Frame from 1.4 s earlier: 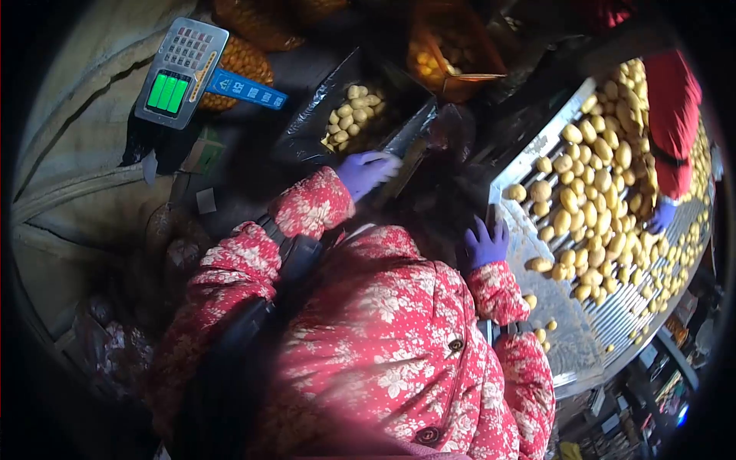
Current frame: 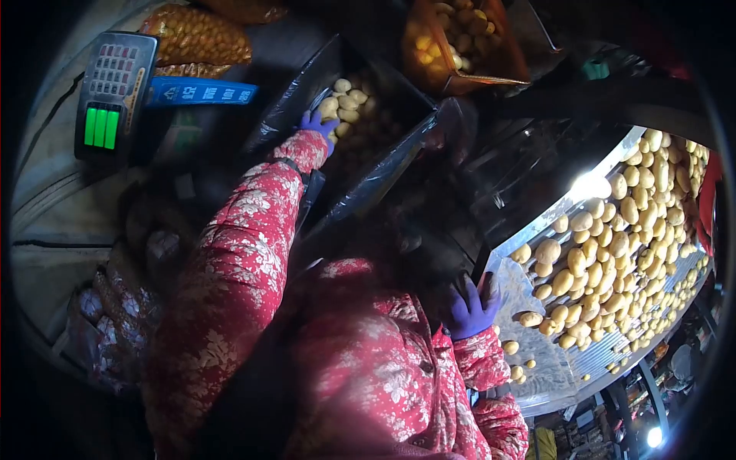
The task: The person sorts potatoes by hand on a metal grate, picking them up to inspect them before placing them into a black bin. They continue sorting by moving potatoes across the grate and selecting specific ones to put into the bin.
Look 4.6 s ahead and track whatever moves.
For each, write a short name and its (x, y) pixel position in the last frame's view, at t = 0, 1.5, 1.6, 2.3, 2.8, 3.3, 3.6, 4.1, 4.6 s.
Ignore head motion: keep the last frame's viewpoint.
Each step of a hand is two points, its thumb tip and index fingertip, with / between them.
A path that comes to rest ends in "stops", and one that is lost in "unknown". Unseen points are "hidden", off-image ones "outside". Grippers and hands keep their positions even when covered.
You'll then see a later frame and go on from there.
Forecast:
oval yellow potato: hidden hidden hidden hidden (508, 398) (502, 351) (490, 339) (493, 329) (440, 279)
plump tan potato: hidden hidden hidden hidden (528, 382) (531, 345) (538, 365) hidden hidden
left hand: (331, 146)/(339, 124) (551, 326)/(579, 307) (536, 336)/(568, 321) (540, 301)/(563, 287) (541, 306)/(556, 289) (521, 352)/(520, 349) (502, 344)/(515, 335) (515, 310)/(518, 320) (449, 265)/(463, 259)
right hand: (447, 303)/(449, 289) (575, 322)/(596, 311) (562, 348)/(584, 339) (603, 320)/(621, 314) (522, 397)/(524, 386) (525, 353)/(540, 345) (543, 375)/(548, 358) (533, 328)/(546, 319) (546, 348)/(542, 329)

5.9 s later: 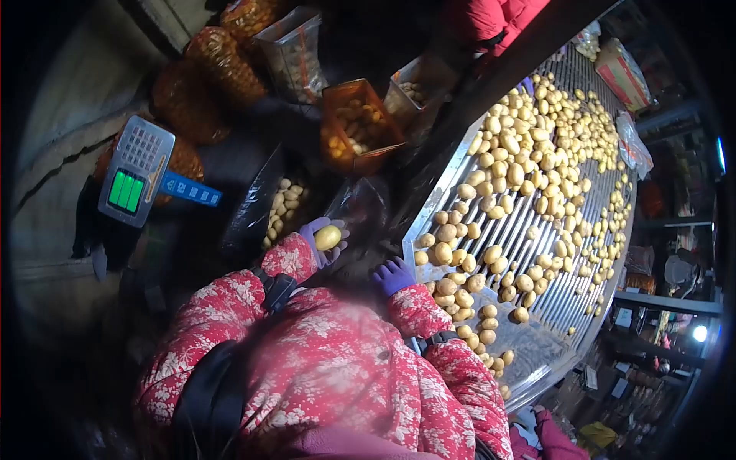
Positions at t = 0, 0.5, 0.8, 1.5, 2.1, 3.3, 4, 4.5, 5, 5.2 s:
oblong tan potato: hidden hidden hidden hidden hidden hidden hidden hidden (447, 244) (429, 212)
large tan potato: hidden hidden hidden hidden hidden hidden hidden hidden (460, 256) (446, 261)
oblong brownish potato: hidden hidden hidden hidden hidden hidden hidden hidden (491, 280) (469, 251)
left hand: (327, 218)/(340, 223) (415, 133)/(404, 113) (444, 237)/(458, 209) (463, 298)/(464, 289) (445, 234)/(452, 250) (435, 230)/(450, 221) (436, 228)/(451, 218) (439, 228)/(455, 216) (455, 220)/(474, 235) (461, 242)/(469, 251)
right hand: (377, 279)/(376, 272) (379, 281)/(377, 274) (408, 303)/(417, 285) (515, 278)/(520, 259) (524, 256)/(546, 250) (497, 193)/(507, 172) (523, 226)/(524, 217) (496, 248)/(506, 235) (516, 255)/(505, 243) (487, 236)/(475, 225)

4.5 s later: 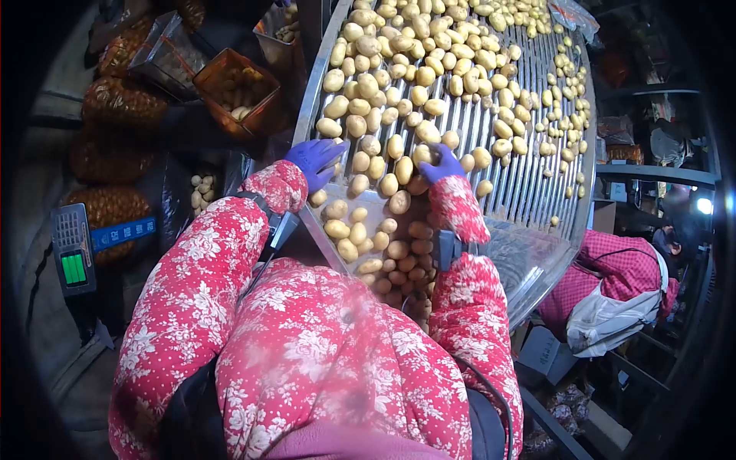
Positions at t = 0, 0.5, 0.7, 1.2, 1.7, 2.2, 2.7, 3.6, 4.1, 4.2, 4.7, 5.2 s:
oblong tan potato: hidden (331, 186) (298, 158) (235, 107) hidden hidden hidden hidden hidden hidden hidden hidden
large tan potato: hidden (353, 194) (342, 205) (247, 120) hidden hidden hidden hidden hidden hidden hidden hidden
oblong brownish potato: hidden (414, 208) (370, 183) hidden hidden hidden hidden hidden hidden hidden hidden hidden
round yellow potato: hidden hidden hidden hidden hidden (315, 155) (306, 157) (294, 137) (288, 132) (291, 138) (292, 157) (231, 116)
pale blemished potato: hidden hidden hidden hidden hidden hidden (330, 145) (317, 124) (308, 117) (312, 124) (310, 142) hidden
small yellow potato: hidden hidden hidden hidden hidden hidden hidden (406, 99) (313, 140) (320, 148) (331, 166) hidden
left hand: (334, 169)/(348, 147) (328, 154)/(362, 162) (349, 176)/(370, 183) (228, 97)/(244, 98) (333, 146)/(361, 151) (323, 140)/(338, 148) (321, 134)/(346, 135) (321, 109)/(353, 116) (301, 126)/(337, 99) (302, 131)/(335, 107) (300, 133)/(327, 130) (212, 111)/(236, 107)
right hand: (422, 165)/(432, 145) (431, 166)/(419, 156) (381, 156)/(370, 149) (354, 196)/(348, 189) (413, 143)/(422, 121) (358, 47)/(368, 24) (354, 46)/(369, 25) (399, 105)/(410, 93) (421, 131)/(378, 131) (420, 136)/(379, 130) (343, 183)/(355, 160) (334, 177)/(315, 183)

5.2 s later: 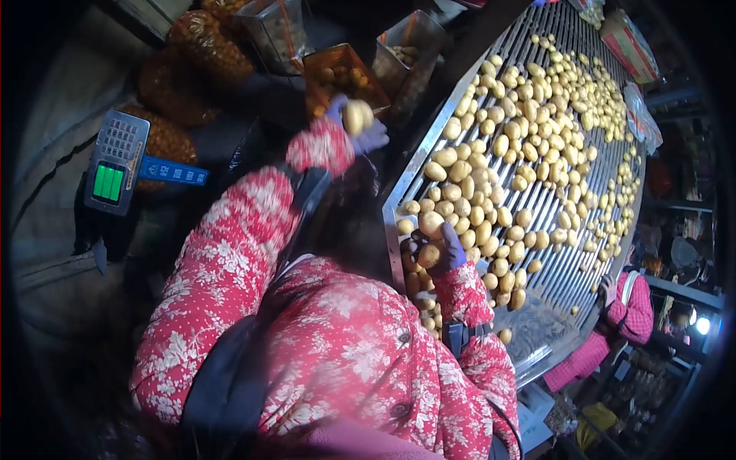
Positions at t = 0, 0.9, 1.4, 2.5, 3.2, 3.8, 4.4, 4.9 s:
round yellow potato: (358, 116) (263, 190) hidden hidden hidden hidden hidden hidden
oval golden potato: hidden hidden hidden hidden (494, 239) (421, 210) (424, 205) (428, 200)
smooth yellow potato: hidden hidden hidden hidden hidden (518, 226) (500, 229) (475, 240)
smooth yellow potato: hidden hidden hidden hidden hidden hidden (500, 249) (477, 260)
left hand: (343, 102)/(365, 110) (265, 163)/(279, 167) (432, 182)/(450, 177) (248, 173)/(250, 163) (446, 227)/(465, 246) (429, 189)/(441, 209) (458, 215)/(455, 202) (449, 195)/(461, 190)
right hand: (445, 220)/(419, 216) (460, 186)/(475, 164) (479, 164)/(490, 154) (343, 219)/(341, 199) (490, 252)/(491, 247) (510, 224)/(514, 214) (515, 230)/(503, 217) (496, 241)/(483, 221)

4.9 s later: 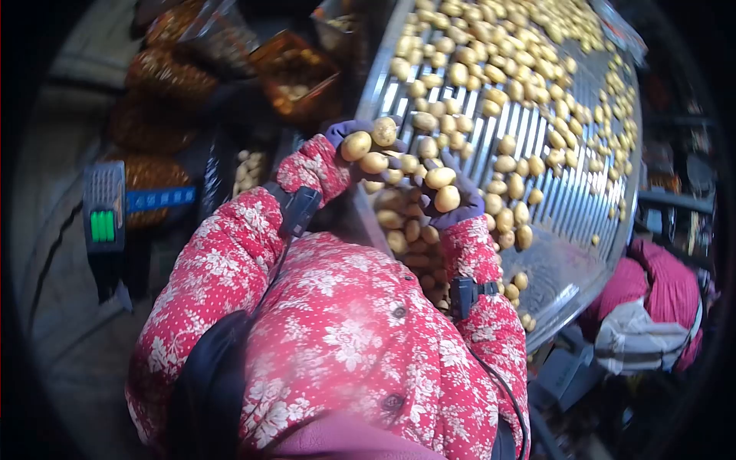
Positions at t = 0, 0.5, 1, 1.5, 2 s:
oval golden potato: (357, 145) (218, 208) hidden hidden hidden
oval golden potato: (373, 162) (229, 210) hidden hidden hidden
round pale potato: (384, 131) (221, 196) hidden hidden hidden
smooth yellow potato: (439, 177) (235, 191) hidden hidden hidden
smooth yellow potato: (447, 198) (239, 205) hidden hidden hidden
left hand: (373, 132)/(395, 125) (229, 202)/(229, 191) (240, 179)/(256, 177) (401, 175)/(416, 150) (402, 171)/(413, 171)
right hand: (462, 172)/(444, 154) (264, 180)/(259, 180) (396, 200)/(396, 188) (445, 222)/(451, 211) (444, 206)/(468, 182)

